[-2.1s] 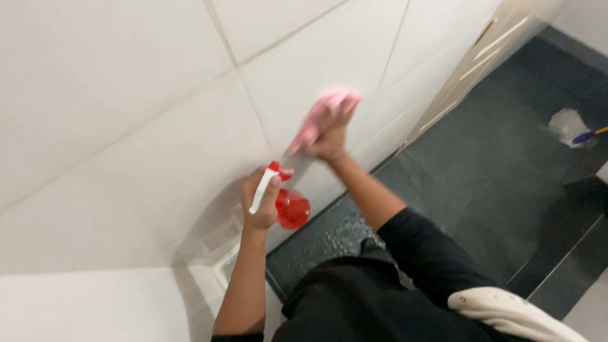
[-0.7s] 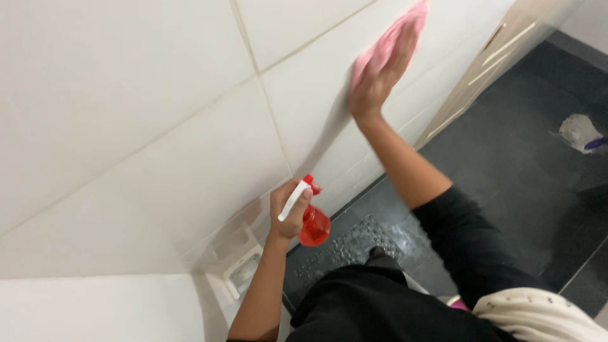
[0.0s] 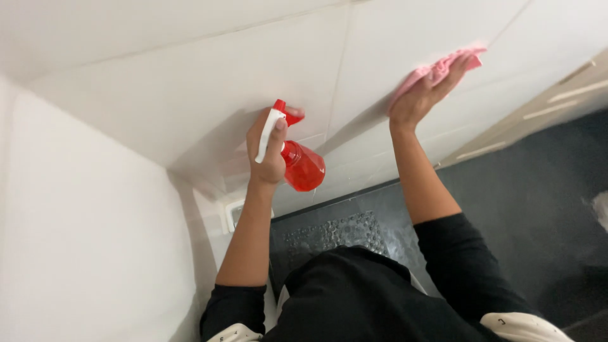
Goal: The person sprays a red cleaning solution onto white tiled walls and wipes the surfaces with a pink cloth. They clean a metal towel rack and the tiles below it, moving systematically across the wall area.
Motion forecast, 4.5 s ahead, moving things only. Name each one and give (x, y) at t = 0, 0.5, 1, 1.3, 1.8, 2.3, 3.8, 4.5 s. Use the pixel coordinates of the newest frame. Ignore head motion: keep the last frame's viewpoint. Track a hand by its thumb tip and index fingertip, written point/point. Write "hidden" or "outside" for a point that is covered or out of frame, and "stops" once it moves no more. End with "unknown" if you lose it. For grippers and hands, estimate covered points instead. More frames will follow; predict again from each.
red spray bottle: (297, 159) (283, 173) (276, 169) (272, 168) (264, 176) (257, 167) (275, 174) (278, 179)
pink cloth: (437, 71) (387, 26) (369, 12) (338, 54) (272, 60) (234, 91) (318, 70) (254, 27)
left hand: (279, 119)/(294, 116) (257, 120)/(270, 134) (255, 124)/(266, 128) (249, 122)/(260, 131) (242, 130)/(246, 131) (223, 136)/(232, 141) (250, 133)/(253, 135) (252, 139)/(254, 141)
right hand: (441, 71)/(473, 53) (348, 57)/(384, 13) (342, 29)/outside (319, 74)/(333, 41) (256, 89)/(261, 48) (235, 114)/(201, 99) (313, 90)/(342, 49) (240, 70)/(254, 23)

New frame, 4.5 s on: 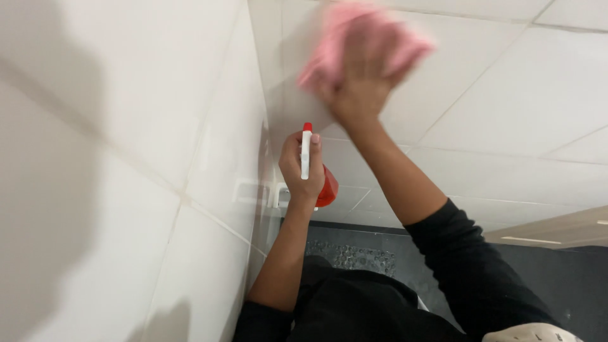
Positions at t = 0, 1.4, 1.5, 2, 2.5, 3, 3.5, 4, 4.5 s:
red spray bottle: (326, 181) (349, 232) (341, 231) (343, 225) (360, 169) (357, 173) (356, 170) stops
pink cloth: (359, 40) (383, 191) (377, 190) (383, 173) (409, 192) (440, 135) (459, 121) (467, 90) (461, 104)
left hand: (317, 137)/(315, 139) (389, 195)/(389, 192) (387, 195)/(386, 191) (388, 197)/(394, 191) (383, 130)/(384, 136) (385, 135)/(375, 143) (381, 139)/(372, 146) (379, 135)/(373, 143) (373, 132)/(368, 143)
right hand: (328, 72)/(362, 36) (264, 328)/(262, 325) (271, 312)/(271, 307) (408, 191)/(385, 175) (445, 208)/(432, 177) (460, 138)/(455, 119) (466, 122)/(473, 126) (481, 87)/(500, 90) unknown

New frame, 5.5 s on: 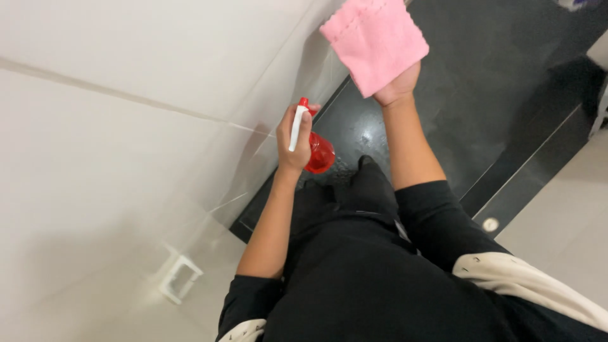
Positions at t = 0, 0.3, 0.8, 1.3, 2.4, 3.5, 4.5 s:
pink cloth: (374, 43) (386, 52) (415, 100) (413, 66) outside hidden (409, 59)
left hand: (307, 108)/(314, 105) (298, 105)/(312, 99) (306, 84)/(306, 96) (305, 106)/(306, 116) (314, 114)/(314, 112) (306, 118)/(306, 112) (295, 119)/(298, 116)
right hand: (411, 22)/(377, 3) (424, 32)/(394, 13) (448, 94)/(424, 69) (438, 55)/(419, 33) outside outside (443, 42)/(414, 20)

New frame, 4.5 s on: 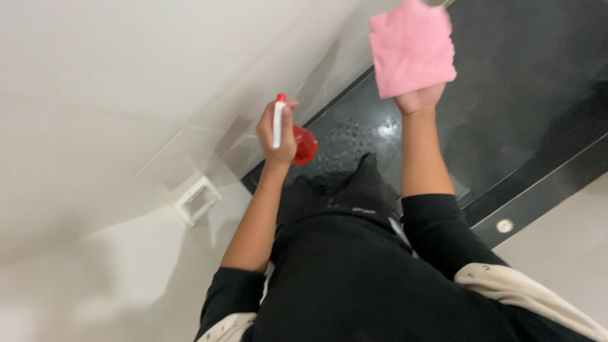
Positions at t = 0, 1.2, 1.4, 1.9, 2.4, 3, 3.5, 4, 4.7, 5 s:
red spray bottle: (302, 142) (313, 159) (314, 162) (300, 164) (306, 160) (301, 167) (297, 172) (291, 176) (334, 226) (359, 215)
pink cloth: (412, 50) (360, 55) (366, 17) (350, 51) (319, 91) (373, 20) (362, 4) (359, 34) (353, 123) (370, 136)
left hand: (286, 105)/(292, 102) (313, 123)/(312, 129) (310, 124)/(311, 130) (291, 118)/(293, 126) (289, 122)/(291, 123) (285, 129)/(288, 132) (283, 136)/(287, 138) (293, 141)/(296, 139) (373, 188)/(379, 178) (358, 164)/(367, 157)
right hand: (448, 35)/(420, 10) (389, 39)/(385, 26) (385, 20)/(408, 1) (385, 32)/(363, 19) (341, 79)/(329, 79) (369, 29)/(383, 18) (383, 9)/(371, 8) (411, 17)/(382, 9) (423, 113)/(347, 95) (424, 126)/(360, 120)

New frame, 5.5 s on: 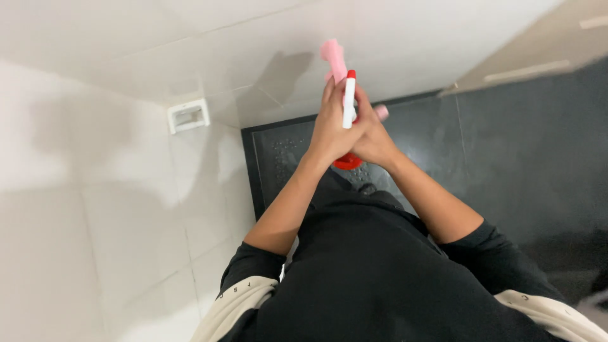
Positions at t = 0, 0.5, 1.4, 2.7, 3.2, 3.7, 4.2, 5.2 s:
red spray bottle: (348, 159) (325, 154) (299, 163) (280, 144) (309, 155) (306, 156) (304, 152) (304, 139)
pink cloth: (335, 61) (266, 106) (237, 146) (243, 153) (186, 74) (187, 101) (205, 98) (213, 98)
left hand: (374, 114)/(350, 78) (266, 116)/(259, 88) (221, 152)/(235, 137) (228, 160)/(234, 146) (192, 73)/(167, 70) (176, 93)/(178, 95) (195, 96)/(198, 98) (204, 99)/(212, 100)
right hand: (332, 137)/(348, 81) (313, 136)/(306, 112) (280, 145)/(267, 120) (252, 126)/(247, 114) (292, 138)/(283, 118) (292, 138)/(284, 119) (293, 135)/(283, 118) (295, 127)/(287, 106)

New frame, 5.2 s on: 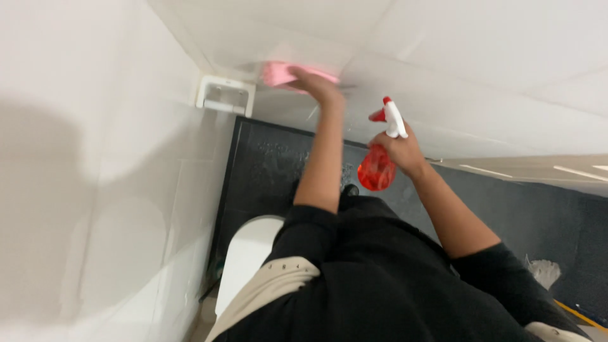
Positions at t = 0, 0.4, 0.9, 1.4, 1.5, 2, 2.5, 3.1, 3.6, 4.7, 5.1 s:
red spray bottle: (378, 160) (381, 171) (383, 176) (381, 167) (383, 162) (382, 173) (366, 171) (385, 174) (418, 181) (466, 196) (497, 194)
pink cloth: (290, 76) (256, 59) (235, 52) (247, 72) (248, 68) (231, 75) outside (303, 74) (335, 122) (452, 169) (474, 171)
left hand: (287, 74)/(282, 76) (259, 41)/(249, 40) (238, 39)/(207, 38) (245, 61)/(238, 62) (242, 67)/(242, 68) (235, 68)/(235, 72) outside (342, 78)/(305, 63) (309, 113)/(329, 101) (441, 176)/(445, 169) (470, 196)/(472, 169)
right hand: (376, 145)/(374, 121) (378, 150)/(376, 127) (381, 153)/(376, 131) (377, 146)/(373, 122) (376, 145)/(371, 125) (378, 153)/(372, 131) (361, 153)/(358, 128) (384, 145)/(387, 129) (424, 153)/(428, 138) (479, 172)/(488, 164) (517, 171)/(516, 168)

